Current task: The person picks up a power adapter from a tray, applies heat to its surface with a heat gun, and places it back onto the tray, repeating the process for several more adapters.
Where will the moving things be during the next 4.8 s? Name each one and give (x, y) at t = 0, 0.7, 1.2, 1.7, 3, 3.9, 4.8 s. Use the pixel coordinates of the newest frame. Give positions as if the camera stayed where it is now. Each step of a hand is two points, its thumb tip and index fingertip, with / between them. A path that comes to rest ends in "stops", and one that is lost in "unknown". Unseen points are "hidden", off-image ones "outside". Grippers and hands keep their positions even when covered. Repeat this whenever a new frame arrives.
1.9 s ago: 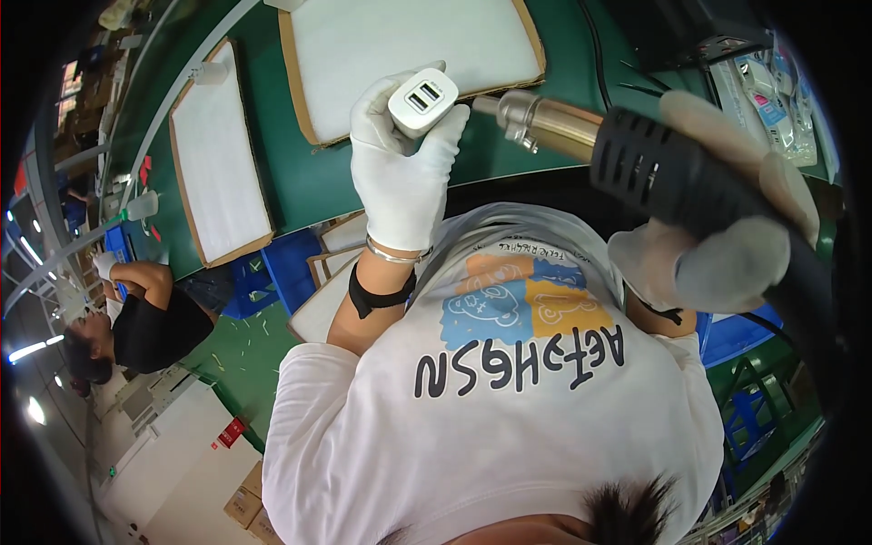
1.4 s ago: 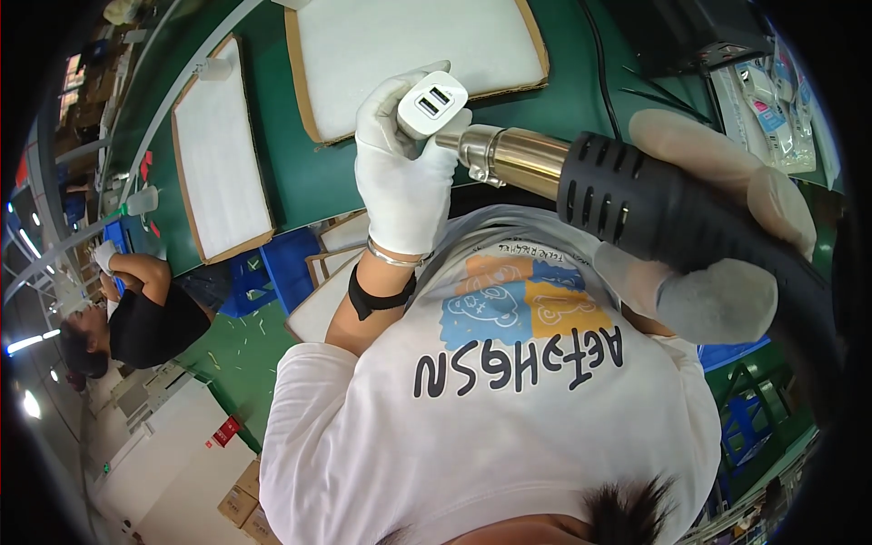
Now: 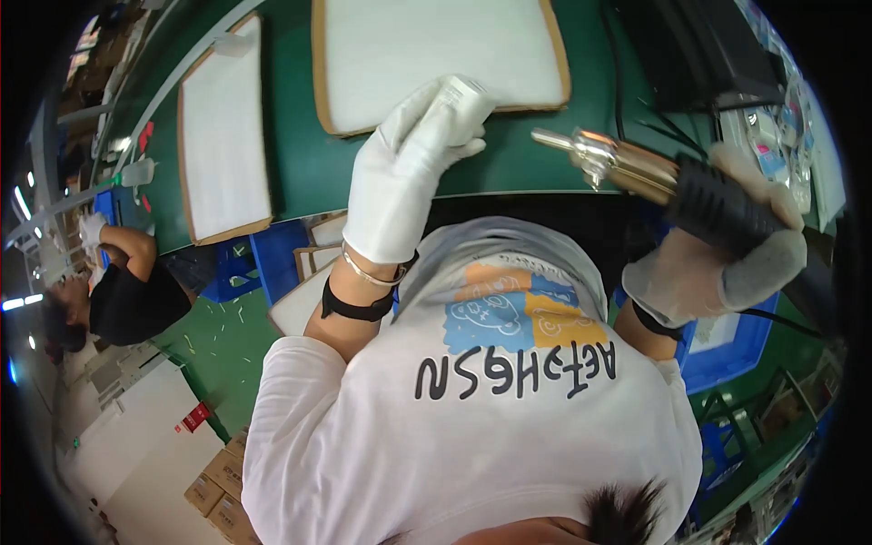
black heat gun with metal nozzle: (706, 199) (715, 193) (715, 192) (707, 191) (655, 194) (615, 184) (582, 139)
white USB power adapter: (462, 109) (187, 74) (228, 53) stops
white USB power adapter: hidden outside outside (375, 3) (462, 134) (444, 130) (418, 126)
left hand: (446, 112)/(450, 87) (208, 77)/(187, 54) (256, 1)/outside outside (487, 175)/(457, 101) (473, 164)/(445, 100) (464, 145)/(428, 107)
right hand: (751, 236)/(787, 183) (791, 235)/(764, 167) (795, 235)/(768, 167) (785, 244)/(767, 175) (785, 190)/(744, 123) (747, 108)/(683, 65) (672, 23)/(603, 19)

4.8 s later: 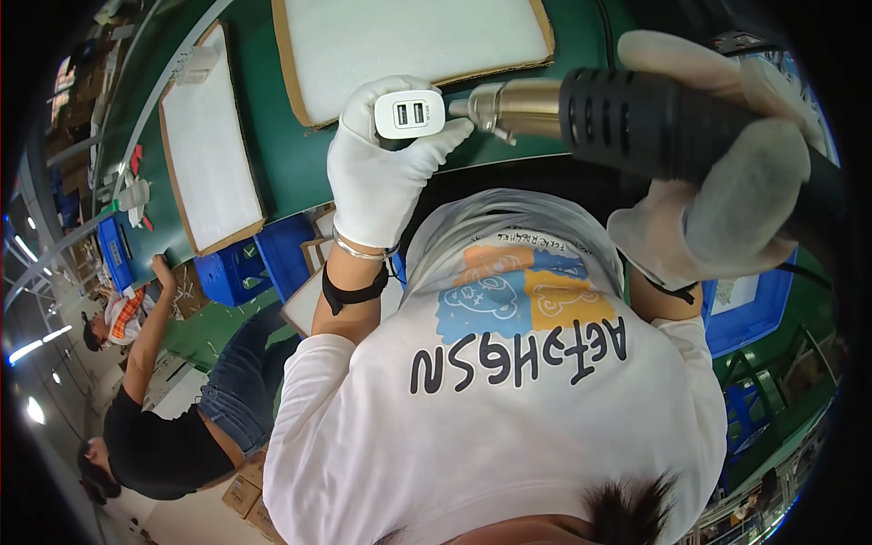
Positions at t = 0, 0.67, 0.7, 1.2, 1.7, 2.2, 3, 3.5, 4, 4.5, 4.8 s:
black heat gun with metal nozzle: (606, 119) (635, 134) (633, 146) (649, 119) (640, 136) (646, 121) (581, 113) (630, 145) (643, 149) (658, 157) (654, 143)
white USB power adapter: (409, 114) (430, 122) (428, 124) (433, 123) (429, 123) (427, 126) (398, 119) (407, 122) (423, 118) stops
left hand: (464, 131)/(417, 92) (485, 141)/(444, 93) (484, 142)/(444, 94) (490, 143)/(446, 93) (481, 141)/(437, 90) (481, 141)/(439, 90) (442, 118)/(412, 82) (460, 117)/(412, 84) (465, 124)/(421, 79) (477, 129)/(432, 79) (466, 131)/(430, 80)

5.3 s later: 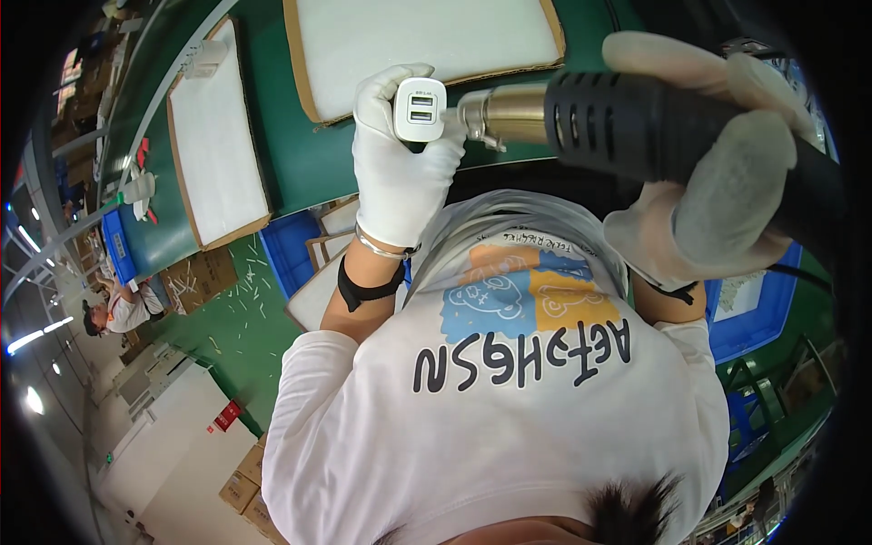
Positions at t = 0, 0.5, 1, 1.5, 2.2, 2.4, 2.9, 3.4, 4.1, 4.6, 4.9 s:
black heat gun with metal nozzle: (594, 121) (579, 118) (592, 123) (600, 135) (604, 128) (597, 144) (700, 115) (668, 137) (708, 121) (692, 124) (688, 126)
white USB power adapter: (420, 109) (407, 105) (408, 106) (414, 106) (410, 108) (407, 106) (432, 95) (439, 96) (159, 117) (199, 73) (201, 55)
left hand: (454, 124)/(419, 77) (445, 121)/(406, 72) (457, 113)/(402, 68) (452, 116)/(409, 69) (448, 121)/(403, 74) (445, 119)/(400, 71) (462, 114)/(455, 78) (385, 81)/(482, 76) (171, 110)/(153, 98) (213, 75)/(195, 54) (226, 51)/(213, 45)
right hand: (619, 117)/(608, 19) (722, 151)/(712, 28) (719, 132)/(659, 23) (734, 119)/(655, 38) (714, 129)/(693, 39) (658, 137)/(709, 78) unknown

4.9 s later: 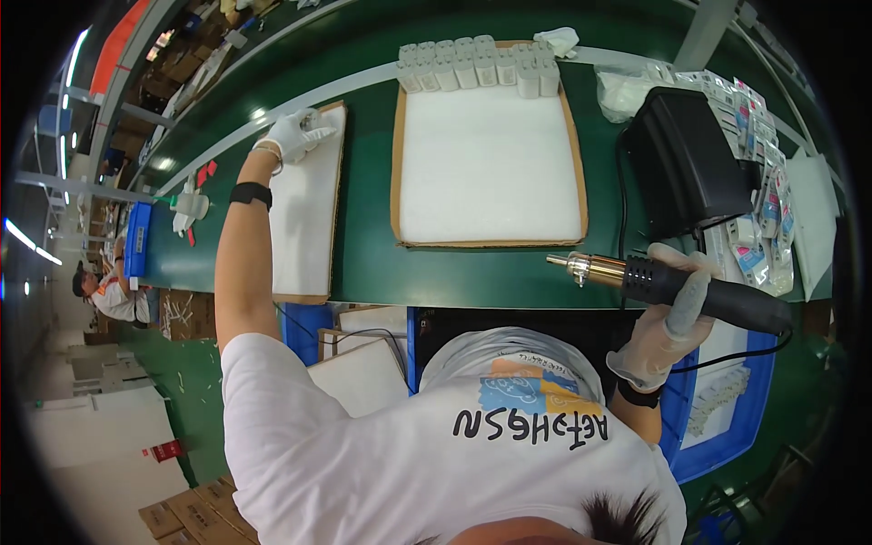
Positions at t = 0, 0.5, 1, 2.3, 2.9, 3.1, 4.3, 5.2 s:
black heat gun with metal nozzle: (646, 281) (649, 283) (656, 285) (678, 286) (668, 282) (688, 293) (631, 313) (603, 303)
white USB power adapter: (529, 82) (529, 82) (529, 82) (524, 79) (501, 98) (513, 148) (499, 260) (495, 260)
left hand: (329, 132)/(317, 118) (332, 123)/(322, 124) (333, 107)/(318, 98) (526, 86)/(530, 63) (506, 112)/(488, 90) (517, 178)/(502, 135) (533, 277)/(512, 243) (513, 276)/(501, 239)
right hand: (706, 278)/(687, 254) (706, 280)/(693, 258) (713, 283)/(700, 262) (732, 298)/(727, 277) (723, 290)/(715, 270) (744, 310)/(724, 280) (705, 286)/(698, 239) (682, 276)/(690, 226)

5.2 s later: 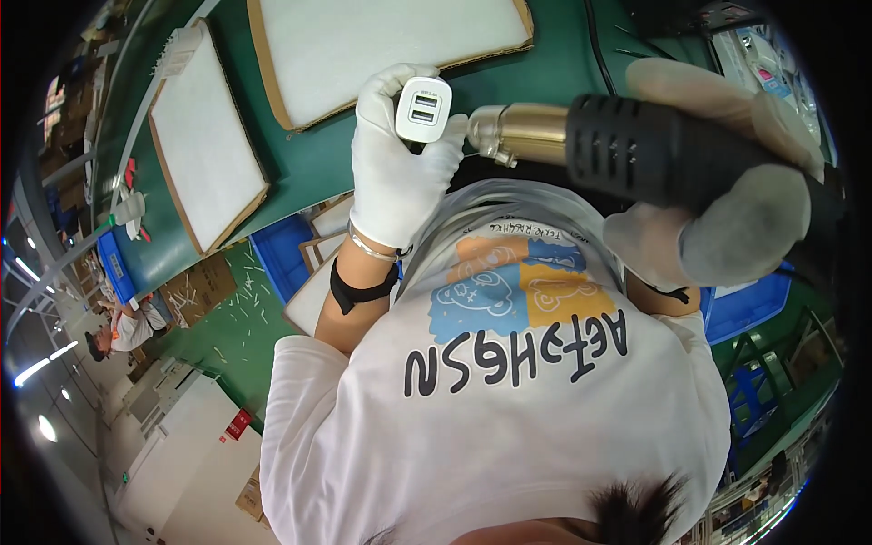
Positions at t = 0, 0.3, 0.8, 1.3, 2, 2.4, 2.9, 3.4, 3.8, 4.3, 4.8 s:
black heat gun with metal nozzle: (613, 144) (612, 128) (621, 136) (652, 135) (646, 149) (639, 147) (644, 122) (641, 150) (647, 137) (657, 103) (641, 139)

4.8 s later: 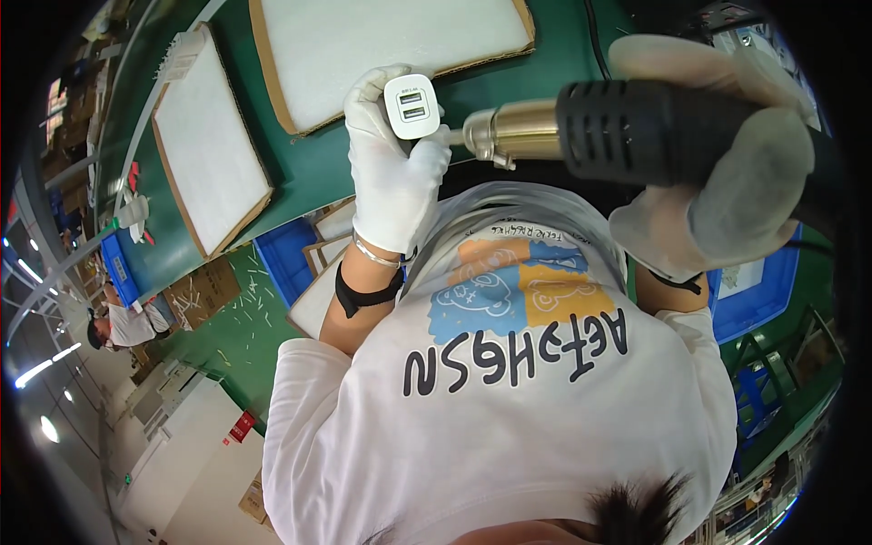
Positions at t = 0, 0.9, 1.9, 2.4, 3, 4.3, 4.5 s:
black heat gun with metal nozzle: (605, 131) (574, 136) (658, 132) (571, 134) (666, 78) (692, 87) (683, 83)
white USB power adapter: (411, 106) (409, 101) (430, 90) (396, 94) (95, 155) hidden hidden
left hand: (442, 132)/(400, 72) (440, 125)/(394, 71) (362, 80)/(463, 75) (427, 121)/(360, 80) (106, 158)/(87, 145) outside outside

